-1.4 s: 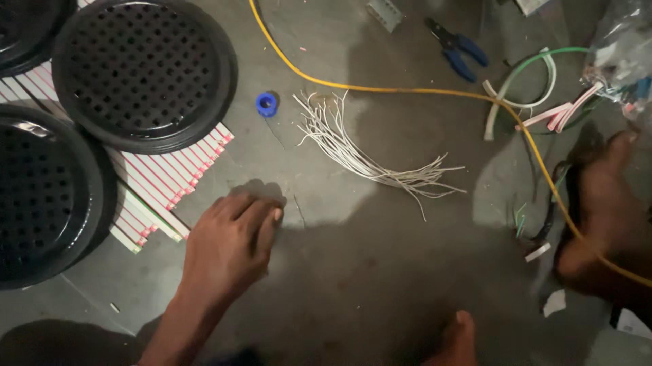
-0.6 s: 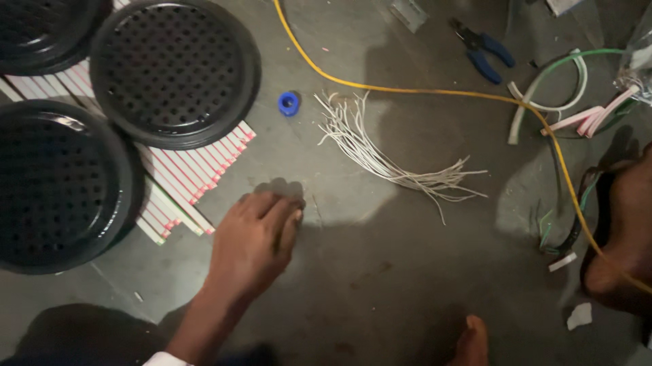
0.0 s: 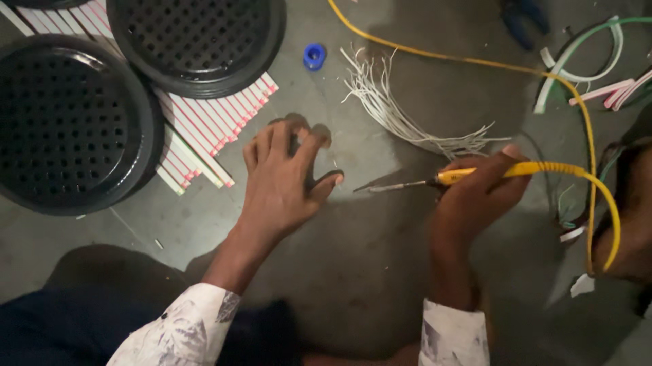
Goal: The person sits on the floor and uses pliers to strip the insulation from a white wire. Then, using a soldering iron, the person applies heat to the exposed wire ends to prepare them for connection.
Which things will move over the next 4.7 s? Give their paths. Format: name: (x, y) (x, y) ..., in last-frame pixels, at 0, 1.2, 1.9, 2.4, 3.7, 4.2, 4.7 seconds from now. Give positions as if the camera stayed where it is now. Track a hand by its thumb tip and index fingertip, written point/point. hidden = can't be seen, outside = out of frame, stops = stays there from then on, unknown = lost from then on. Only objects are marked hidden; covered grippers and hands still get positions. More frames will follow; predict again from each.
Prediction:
yellow soldering iron: (455, 177) (441, 169) (441, 169) (440, 169) (459, 164) stops
left hand: (339, 183)/(328, 141) (336, 183)/(329, 155) (335, 184)/(330, 156) (336, 185)/(329, 155) (331, 168)/(332, 161) stops
right hand: (515, 145)/(495, 151) (489, 139)/(466, 153) (489, 141)/(464, 155) (487, 139)/(466, 151) (505, 141)/(485, 145) (503, 141)/(483, 146) (502, 139)/(481, 148)

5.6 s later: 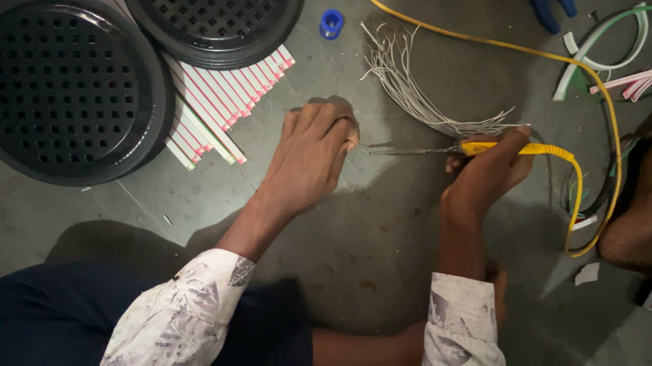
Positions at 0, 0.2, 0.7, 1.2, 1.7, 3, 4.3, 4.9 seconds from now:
yellow soldering iron: (477, 148) (477, 149) (477, 148) (479, 144) (535, 105) (518, 151) (492, 132) (491, 131)
short thin piece of solder wire: (361, 145) (361, 146) (361, 144) (361, 143) (358, 136) (362, 126) stops
left hand: (350, 146)/(352, 139) (348, 146)/(351, 140) (348, 145)/(351, 139) (350, 145)/(352, 138) (347, 140)/(349, 132) (350, 128)/(353, 119) (352, 136)/(353, 125) (351, 134)/(353, 124)
right hand: (527, 129)/(503, 137) (529, 130)/(505, 136) (529, 128)/(504, 136) (532, 121)/(505, 131) (562, 121)/(550, 115) (542, 133)/(516, 142) (535, 108)/(496, 121) (531, 108)/(497, 120)

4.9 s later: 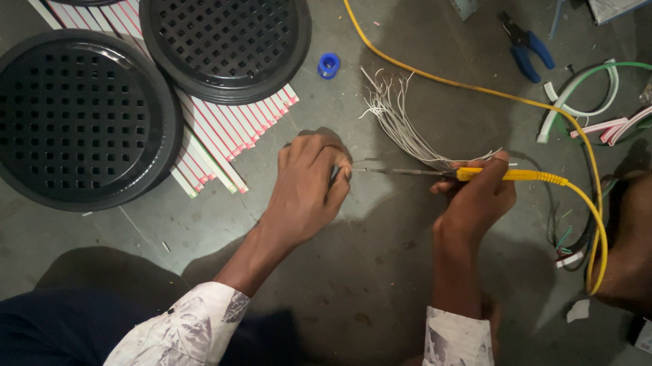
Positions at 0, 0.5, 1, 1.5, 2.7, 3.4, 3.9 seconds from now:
right hand: (504, 154)/(475, 163) (502, 152)/(472, 164) (501, 151)/(470, 163) (499, 151)/(471, 165) (495, 150)/(467, 163) stops

